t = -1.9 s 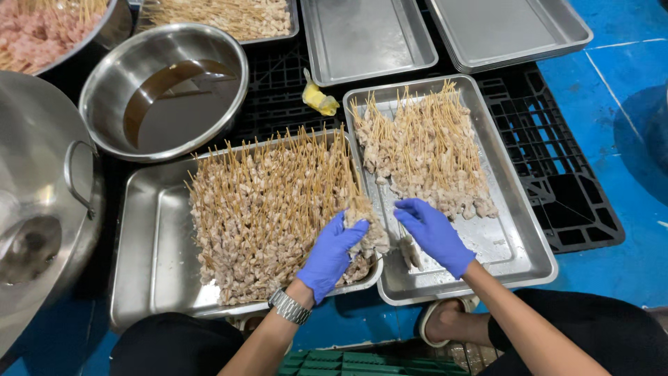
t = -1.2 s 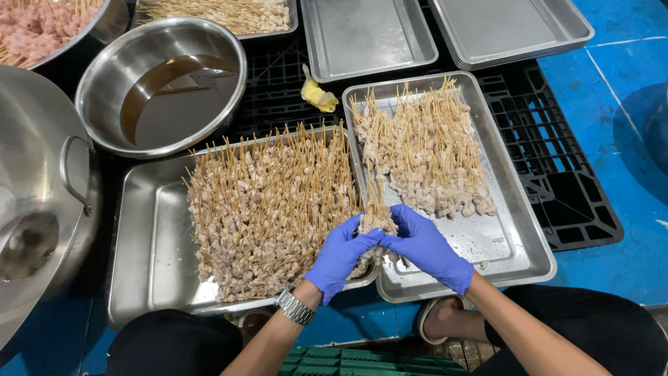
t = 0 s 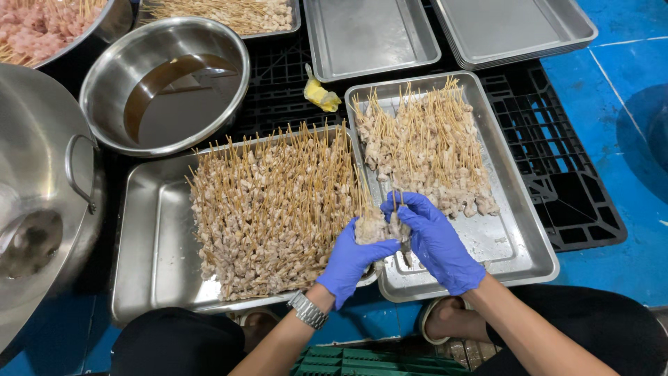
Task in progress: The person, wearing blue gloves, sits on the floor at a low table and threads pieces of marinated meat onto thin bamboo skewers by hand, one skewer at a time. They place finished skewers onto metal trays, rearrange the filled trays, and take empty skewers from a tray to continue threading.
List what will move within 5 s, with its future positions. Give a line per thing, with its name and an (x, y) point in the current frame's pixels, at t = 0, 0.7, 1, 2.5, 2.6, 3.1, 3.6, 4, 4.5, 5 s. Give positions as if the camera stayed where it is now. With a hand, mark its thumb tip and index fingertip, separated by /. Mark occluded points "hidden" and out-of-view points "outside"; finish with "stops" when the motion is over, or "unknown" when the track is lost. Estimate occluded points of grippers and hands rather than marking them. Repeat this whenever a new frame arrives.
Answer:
bunch of meat skewers: (371, 225) (368, 222) (371, 221) (383, 219) (383, 219) (380, 217) (379, 218) (383, 215) (380, 219) (375, 219)
left hand: (392, 246)/(384, 223) (386, 236)/(368, 213) (388, 237)/(373, 212) (386, 239)/(383, 217) (386, 238)/(382, 216) (384, 232)/(379, 212) (385, 235)/(376, 215) stops
right hand: (405, 210)/(394, 199) (390, 230)/(383, 210) (391, 230)/(387, 214) (392, 223)/(385, 212) (394, 222)/(389, 211) (399, 216)/(396, 207) stops

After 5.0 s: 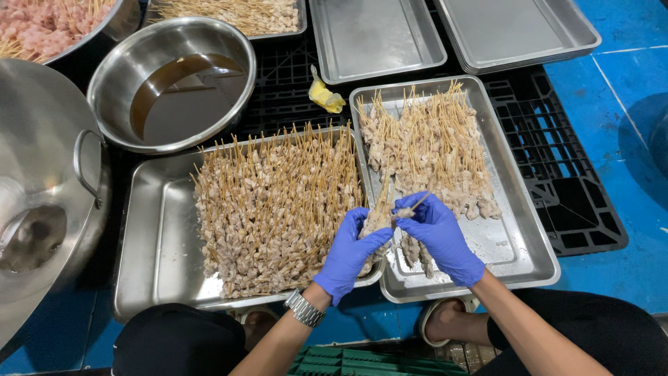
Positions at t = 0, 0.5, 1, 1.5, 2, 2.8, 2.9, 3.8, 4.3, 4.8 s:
bunch of meat skewers: (378, 219) (379, 219) (377, 220) (370, 219) (376, 215) (386, 225) (386, 225) (383, 216) (366, 213) (361, 215)
left hand: (386, 233)/(377, 216) (389, 234)/(379, 217) (384, 232)/(376, 215) (373, 226)/(368, 209) (369, 220)/(371, 210) (394, 240)/(386, 223) (393, 240)/(382, 221) (382, 230)/(374, 216) (369, 220)/(374, 210) (353, 212)/(363, 204)
right hand: (401, 220)/(403, 206) (397, 225)/(396, 205) (400, 225)/(394, 215) (401, 233)/(393, 217) (407, 228)/(420, 216) (399, 218)/(395, 211) (398, 218)/(396, 212) (394, 224)/(396, 206) (408, 209)/(397, 205) (412, 236)/(417, 228)

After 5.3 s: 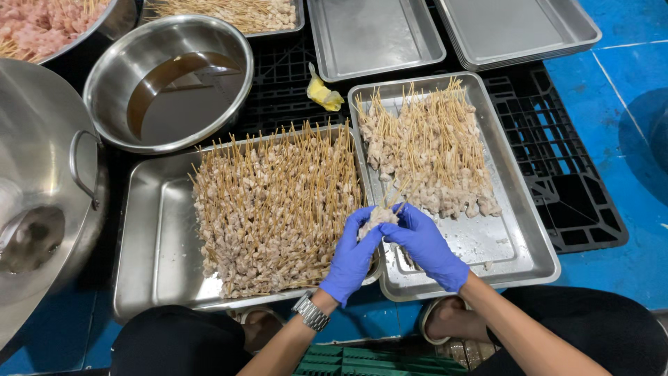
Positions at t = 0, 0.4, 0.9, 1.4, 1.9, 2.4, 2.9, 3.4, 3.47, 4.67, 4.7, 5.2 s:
bunch of meat skewers: (379, 218) (380, 214) (369, 213) (368, 215) (366, 216) (386, 215) (389, 223) (379, 213) (382, 214) (392, 219) stops
left hand: (378, 229)/(374, 211) (374, 225)/(376, 210) (365, 221)/(364, 207) (360, 218)/(366, 210) (350, 211)/(364, 211) (388, 235)/(378, 213) (388, 235)/(385, 223) (380, 227)/(381, 208) (382, 229)/(380, 207) (385, 237)/(385, 219) stops
right hand: (385, 227)/(379, 213) (388, 222)/(384, 214) (375, 239)/(376, 230) (380, 244)/(373, 246) (413, 245)/(428, 235) (391, 227)/(392, 216) (392, 236)/(394, 227) (390, 222)/(388, 217) (390, 225)/(388, 215) (394, 228)/(394, 223) (395, 226)/(394, 222) (399, 219)/(398, 221)

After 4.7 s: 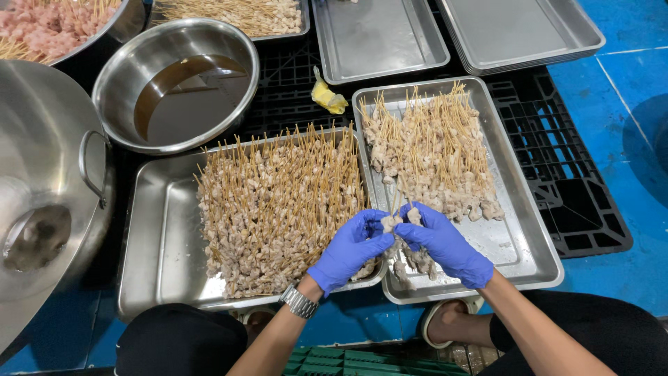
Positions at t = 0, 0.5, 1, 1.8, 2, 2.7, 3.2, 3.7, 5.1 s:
bunch of meat skewers: (395, 222) (396, 222) (399, 223) (392, 218) (391, 217) (392, 216) (392, 218) (395, 219) (419, 243)
left hand: (388, 238)/(388, 219) (390, 236)/(388, 223) (396, 240)/(389, 231) (385, 229)/(386, 221) (386, 230)/(383, 220) (383, 231)/(376, 211) (387, 236)/(384, 217) (391, 234)/(384, 217) (410, 251)/(403, 212)
right hand: (398, 228)/(397, 225) (402, 222)/(401, 223) (406, 217)/(400, 217) (401, 222)/(395, 218) (397, 220)/(393, 215) (394, 230)/(393, 214) (398, 230)/(390, 213) (402, 221)/(399, 217) (412, 217)/(406, 217)

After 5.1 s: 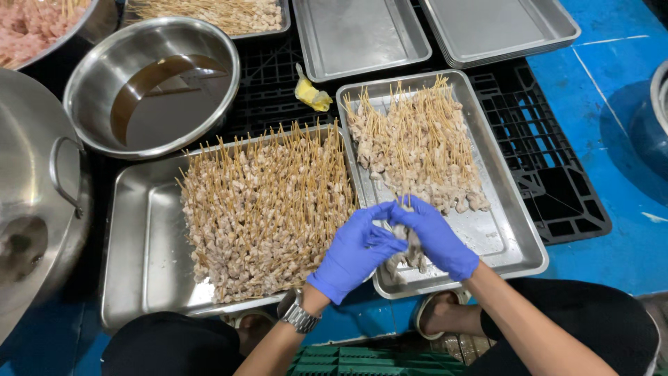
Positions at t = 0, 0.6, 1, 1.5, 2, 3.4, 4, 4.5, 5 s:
bunch of meat skewers: (407, 238) (410, 243) (404, 250) (401, 248) (421, 228) (429, 235) (431, 206) (440, 228) (436, 206)
left hand: (398, 246)/(390, 208) (373, 233)/(363, 211) (361, 232)/(352, 211) (356, 231)/(348, 210) (369, 236)/(363, 217) (373, 238)/(368, 223) (448, 250)/(422, 175) (448, 216)/(454, 221) (444, 221)/(426, 194)
right hand: (399, 212)/(394, 213) (410, 205)/(419, 212) (380, 238)/(403, 218) (378, 234)/(392, 234) (420, 202)/(422, 197) (426, 195)/(419, 205) (461, 141)/(437, 162) (463, 148)/(436, 160) (433, 183)/(429, 191)

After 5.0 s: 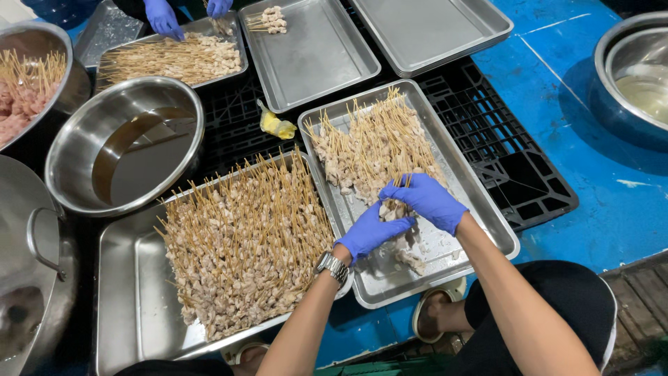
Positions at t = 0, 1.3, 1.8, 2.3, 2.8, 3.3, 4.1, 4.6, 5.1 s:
bunch of meat skewers: (397, 212) (416, 223) (395, 228) (376, 240) (370, 239) (347, 197) (156, 332) (184, 328) (191, 318)
left hand: (407, 225)/(390, 201) (395, 228)/(394, 228) (384, 228)/(383, 222) (373, 236)/(370, 230) (362, 223)/(358, 217) (162, 254)/(164, 242) (146, 324)/(152, 309) (182, 312)/(189, 300) (199, 317)/(206, 310)
right hand: (386, 191)/(386, 200) (435, 202)/(436, 203) (403, 217)/(403, 214) (381, 232)/(379, 224) (375, 228)/(373, 223) (360, 187)/(359, 179) (173, 336)/(162, 334) (176, 336)/(170, 325) (169, 328)/(184, 315)

